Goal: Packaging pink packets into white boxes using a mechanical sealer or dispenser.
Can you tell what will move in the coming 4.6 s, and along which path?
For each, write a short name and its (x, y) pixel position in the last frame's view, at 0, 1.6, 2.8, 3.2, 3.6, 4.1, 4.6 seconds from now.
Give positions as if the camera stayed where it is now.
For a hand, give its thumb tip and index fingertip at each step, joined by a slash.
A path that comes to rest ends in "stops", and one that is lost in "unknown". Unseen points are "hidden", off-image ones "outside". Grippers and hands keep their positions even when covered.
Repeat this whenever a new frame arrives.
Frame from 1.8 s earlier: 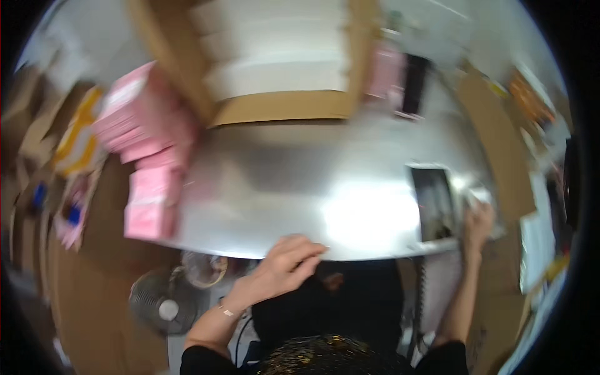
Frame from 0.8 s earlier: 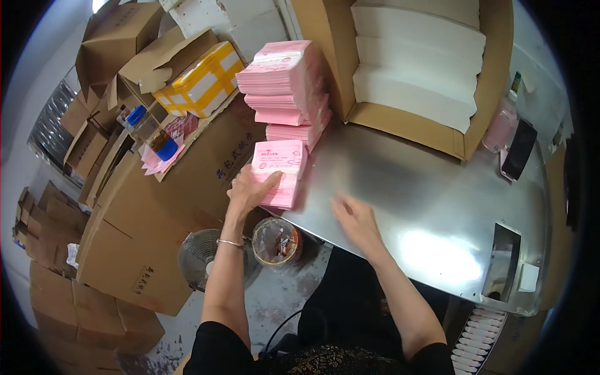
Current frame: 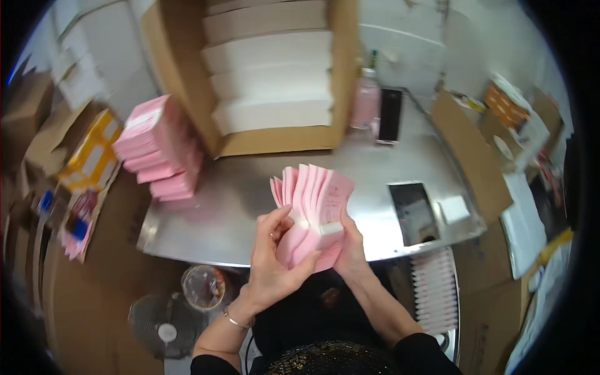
bundle of pink wrappers: (313, 216) hidden (526, 221) stops
bundle of pink wrappers: (142, 125) (155, 120) (290, 234) (286, 229) (260, 223) (260, 223) (274, 214)
left hand: (315, 254)/(285, 205) (168, 122)/(143, 105) (300, 209)/(292, 218) (280, 205)/(290, 212) (266, 241)/(252, 221) (210, 290)/(201, 282) (316, 244)/(315, 221)

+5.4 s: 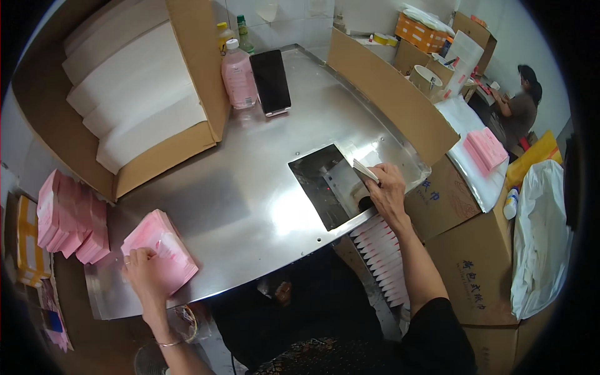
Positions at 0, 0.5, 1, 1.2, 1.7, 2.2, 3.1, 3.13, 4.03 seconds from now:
small white tissue pad: (367, 172) (274, 261) (254, 227) hidden hidden hidden hidden hidden hidden
long stack of white tissues: (127, 67) (127, 67) (127, 67) (127, 67) (127, 67) (127, 67) (132, 64) (132, 64) (104, 132)
pink plastic tissue wrapper: hidden (256, 227) (256, 231) (269, 230) (239, 222) (239, 236) (221, 228) stops
left hand: (162, 260)/(159, 256) (262, 258)/(258, 238) (274, 260)/(252, 226) (265, 260)/(248, 228) (262, 249)/(233, 215) (248, 253)/(223, 221) (108, 94)/(81, 91) (107, 93)/(80, 90) (79, 187)/(45, 181)
right hand: (367, 177)/(365, 170) (297, 266)/(276, 256) (279, 230)/(264, 213) (297, 229)/(281, 214) (253, 245)/(246, 229) (194, 145)/(185, 126) (165, 56)/(181, 19) (163, 55)/(181, 19) (173, 119)/(185, 57)

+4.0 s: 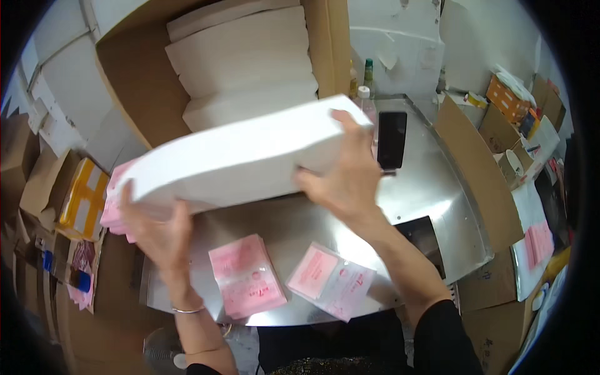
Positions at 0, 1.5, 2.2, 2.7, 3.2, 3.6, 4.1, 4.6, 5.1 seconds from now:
long stack of white tissues: (246, 157) (363, 204) (391, 185) (434, 192) (469, 210) stops
crumpled white tissues: hidden (483, 188) (483, 188) (485, 187) (493, 236) (495, 235) (492, 235) (513, 293) hidden
pink plastic tissue wrapper: (330, 280) (330, 280) (330, 280) (330, 280) (330, 280) (330, 280) (344, 284) (350, 278) (357, 278)
left hand: (187, 193)/(142, 172) (328, 211)/(302, 184) (341, 220)/(303, 185) (390, 181)/(388, 185) (452, 169)/(432, 155) (345, 239)/(372, 229) (330, 292)/(333, 277) (322, 280)/(327, 259) (334, 288)/(329, 268)
right hand: (316, 164)/(347, 109) (398, 220)/(411, 201) (386, 214)/(394, 192) (481, 199)/(479, 194) (478, 256)/(483, 245) (479, 247)/(487, 242) (475, 234)/(481, 245) (528, 293)/(520, 293) (501, 267)/(507, 260)

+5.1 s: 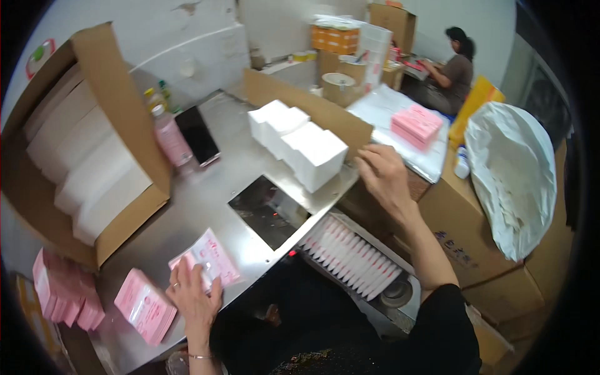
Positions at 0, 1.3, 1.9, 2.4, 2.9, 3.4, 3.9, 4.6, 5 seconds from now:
pink plastic tissue wrapper: (206, 262) (236, 253) (220, 231) (247, 215) (247, 215) hidden hidden hidden hidden
pink plastic tissue wrapper: hidden hidden hidden hidden (237, 259) (237, 262) (228, 237) (242, 254) (247, 256)
left hand: (216, 283)/(198, 269) (250, 275)/(228, 248) (240, 280)/(222, 248) (151, 328)/(142, 317) (238, 278)/(234, 271) (235, 277)/(230, 273) (248, 274)/(221, 249) (245, 271)/(231, 261) (251, 273)/(238, 260)
right hand: (362, 165)/(365, 155) (239, 228)/(219, 209) (238, 231)/(234, 222) (314, 164)/(318, 158) (321, 158)/(321, 148) (310, 167)/(303, 149) (234, 260)/(230, 252) (321, 161)/(321, 151) (324, 159)/(321, 150)

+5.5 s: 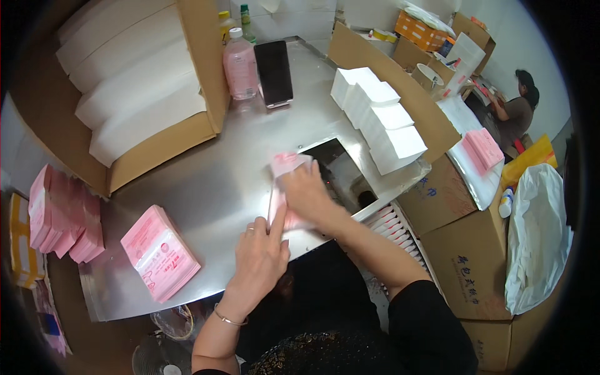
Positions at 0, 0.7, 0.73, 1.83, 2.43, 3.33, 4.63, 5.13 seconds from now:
pink plastic tissue wrapper: (292, 189) (350, 183) (350, 183) hidden hidden hidden hidden hidden
pink plastic tissue wrapper: hidden (209, 225) (232, 226) (266, 212) (267, 220) (331, 193) hidden hidden
pink plastic tissue wrapper: hidden hidden hidden hidden hidden hidden (288, 201) (280, 210)
left hand: (283, 246)/(282, 209) (207, 254)/(208, 240) (222, 252)/(225, 237) (280, 241)/(273, 214) (292, 244)/(259, 220) (213, 274)/(214, 266) (291, 241)/(278, 208) (292, 238)/(268, 220)
right hand: (287, 191)/(283, 179) (389, 149)/(394, 151) (390, 149)/(394, 151) (351, 189)/(349, 173) (395, 155)/(395, 150) (351, 187)/(351, 185) (286, 227)/(284, 220) (390, 157)/(392, 153)

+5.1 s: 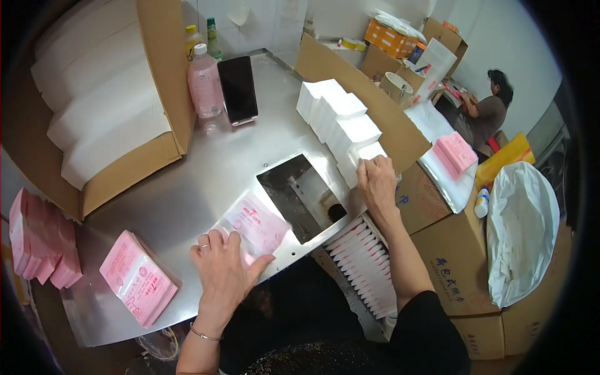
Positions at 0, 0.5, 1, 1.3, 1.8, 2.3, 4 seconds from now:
pink plastic tissue wrapper: (249, 231) (262, 224) (316, 200) (316, 200) hidden hidden hidden
pink plastic tissue wrapper: hidden hidden hidden (182, 249) (257, 218) (252, 234) (320, 203)
left hand: (264, 257)/(239, 241) (262, 265)/(252, 226) (135, 305)/(129, 291) (186, 283)/(185, 272) (268, 262)/(244, 225) (271, 258)/(247, 233) (241, 273)/(246, 254)
right hand: (359, 168)/(361, 165) (262, 244)/(250, 226) (339, 173)/(343, 169) (356, 171)/(358, 164) (257, 248)/(252, 235) (352, 172)/(357, 174) (350, 178)/(348, 168)

